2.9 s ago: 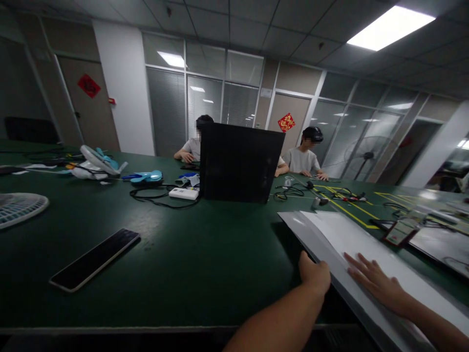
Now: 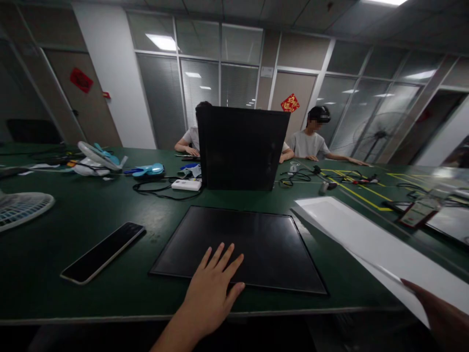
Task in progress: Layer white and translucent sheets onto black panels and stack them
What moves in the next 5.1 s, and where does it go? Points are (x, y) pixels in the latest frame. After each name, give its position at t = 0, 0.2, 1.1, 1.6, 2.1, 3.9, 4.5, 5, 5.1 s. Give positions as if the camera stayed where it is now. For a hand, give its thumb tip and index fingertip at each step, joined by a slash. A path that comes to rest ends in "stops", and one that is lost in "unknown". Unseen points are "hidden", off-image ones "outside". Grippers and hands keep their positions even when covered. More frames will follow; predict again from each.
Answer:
white sheet: (381, 244) (381, 244) (381, 244) (354, 239) (329, 234) (242, 239) stops
glossy translucent film: hidden hidden hidden hidden (377, 243) (330, 234) (240, 243) (242, 239) (242, 239)
frosted translucent sheet: hidden hidden hidden hidden hidden (388, 244) (388, 244) (378, 245) (361, 240)
left hand: (243, 282)/(246, 256) (244, 280)/(248, 249) (244, 282)/(248, 259) (241, 279)/(245, 259) (236, 273)/(234, 241) (235, 273)/(229, 241) (239, 280)/(241, 259) (242, 281)/(242, 255) (242, 281)/(241, 255)

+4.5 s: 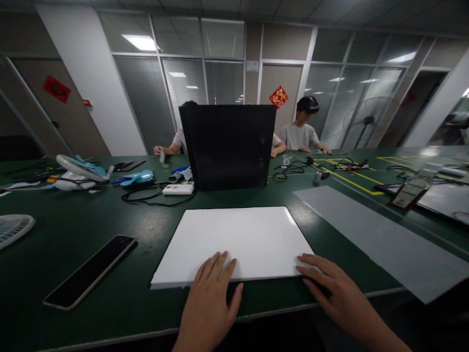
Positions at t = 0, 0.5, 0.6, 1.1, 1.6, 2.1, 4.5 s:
black panel: (234, 244) (234, 244) (234, 244) (234, 244) (234, 244) (234, 244) (343, 289)
white sheet: (234, 242) (234, 242) (234, 242) (234, 242) (234, 242) (234, 242) (361, 258)
glossy translucent film: (234, 245) (236, 242) (236, 242) hidden hidden hidden (380, 237)
frosted translucent sheet: (374, 233) (371, 232) (353, 230) (280, 218) (236, 242) (235, 243) (379, 232)
left hand: (236, 284)/(237, 262) (239, 285)/(237, 257) (239, 285)/(236, 258) (233, 281)/(231, 247) (229, 281)/(233, 253) (233, 284)/(236, 263) (311, 235)/(306, 235)
right hand: (309, 280)/(296, 267) (379, 291)/(376, 264) unknown

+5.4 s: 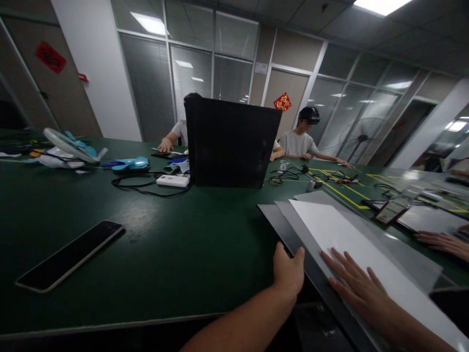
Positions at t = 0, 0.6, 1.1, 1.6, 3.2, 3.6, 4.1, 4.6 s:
black panel: (311, 271) (245, 275) (230, 241) stops
translucent plastic sheet: (319, 256) (331, 251) (326, 245) (319, 236) (226, 243) (226, 243) hidden hidden
white sheet: (359, 259) (365, 249) (365, 249) (365, 249) (295, 230) (227, 245) (228, 240) (228, 240)
glossy translucent film: (377, 240) (377, 240) (377, 240) (377, 240) (377, 240) (377, 240) (353, 248) (316, 241)
left hand: (304, 251)/(296, 242) (200, 271)/(198, 261) unknown
right hand: (331, 282)/(323, 257) (343, 274)/(333, 251) unknown

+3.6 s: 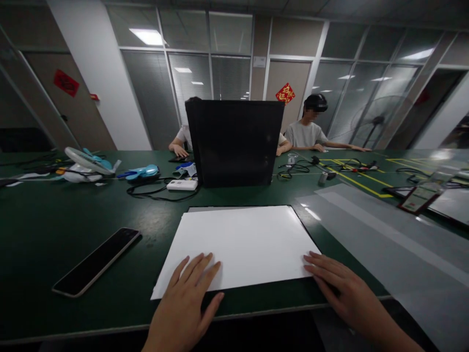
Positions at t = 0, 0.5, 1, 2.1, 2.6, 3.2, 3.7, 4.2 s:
glossy translucent film: (381, 249) (379, 242) (333, 237) (240, 240) (240, 240) hidden hidden hidden
frosted translucent sheet: (403, 230) (403, 230) (403, 230) (403, 230) (385, 240) (291, 224) (244, 242) (243, 239)
left hand: (219, 293)/(223, 264) (223, 293)/(221, 256) (219, 289)/(216, 252) (214, 288)/(214, 266) (213, 289)/(214, 266) (211, 286)/(208, 252) (213, 289)/(215, 264) (210, 285)/(212, 265)
right hand: (318, 281)/(302, 268) (377, 322)/(380, 276) (371, 300)/(346, 273) (378, 239)/(384, 230) (405, 310)/(392, 279) (354, 298)/(331, 278) (313, 280)/(294, 278) (304, 274)/(290, 263)

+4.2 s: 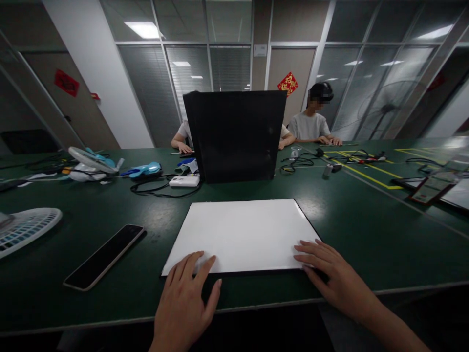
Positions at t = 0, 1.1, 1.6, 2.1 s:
black panel: (243, 236) (253, 240) (338, 245) (377, 260)
white sheet: (243, 235) (256, 236) (341, 238) (415, 248)
frosted translucent sheet: (243, 235) (256, 235) (343, 239) (417, 248)
left hand: (213, 279)/(214, 260) (166, 256)/(166, 249) (295, 235)/(283, 223) (353, 215)/(347, 218)
right hand: (307, 268)/(293, 256) (334, 277)/(333, 253) unknown

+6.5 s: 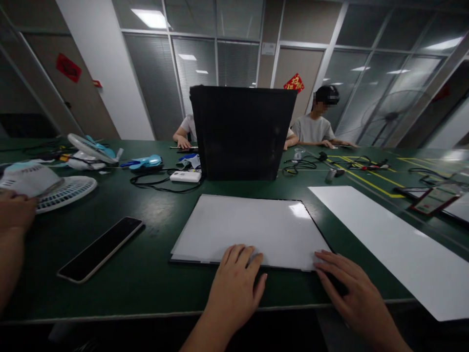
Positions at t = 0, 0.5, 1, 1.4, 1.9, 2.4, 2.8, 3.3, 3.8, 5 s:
black panel: (251, 233) (251, 233) (251, 233) (251, 233) (251, 233) (251, 233) (251, 233) (251, 233) (251, 233) (280, 238)
white sheet: (388, 238) (335, 226) (292, 216) (245, 237) (250, 230) (250, 230) (250, 230) (250, 230) (250, 230) (279, 235)
frosted translucent sheet: hidden hidden (399, 237) (399, 237) (390, 233) (361, 235) (260, 225) (249, 237) (255, 231) (288, 235)
left hand: (263, 274)/(264, 258) (262, 274)/(264, 260) (253, 269)/(265, 243) (257, 271)/(262, 254) (263, 273)/(261, 247) (257, 268)/(262, 239) (254, 269)/(263, 241) (252, 267)/(252, 246) (250, 266)/(249, 248) (196, 247)/(178, 228)

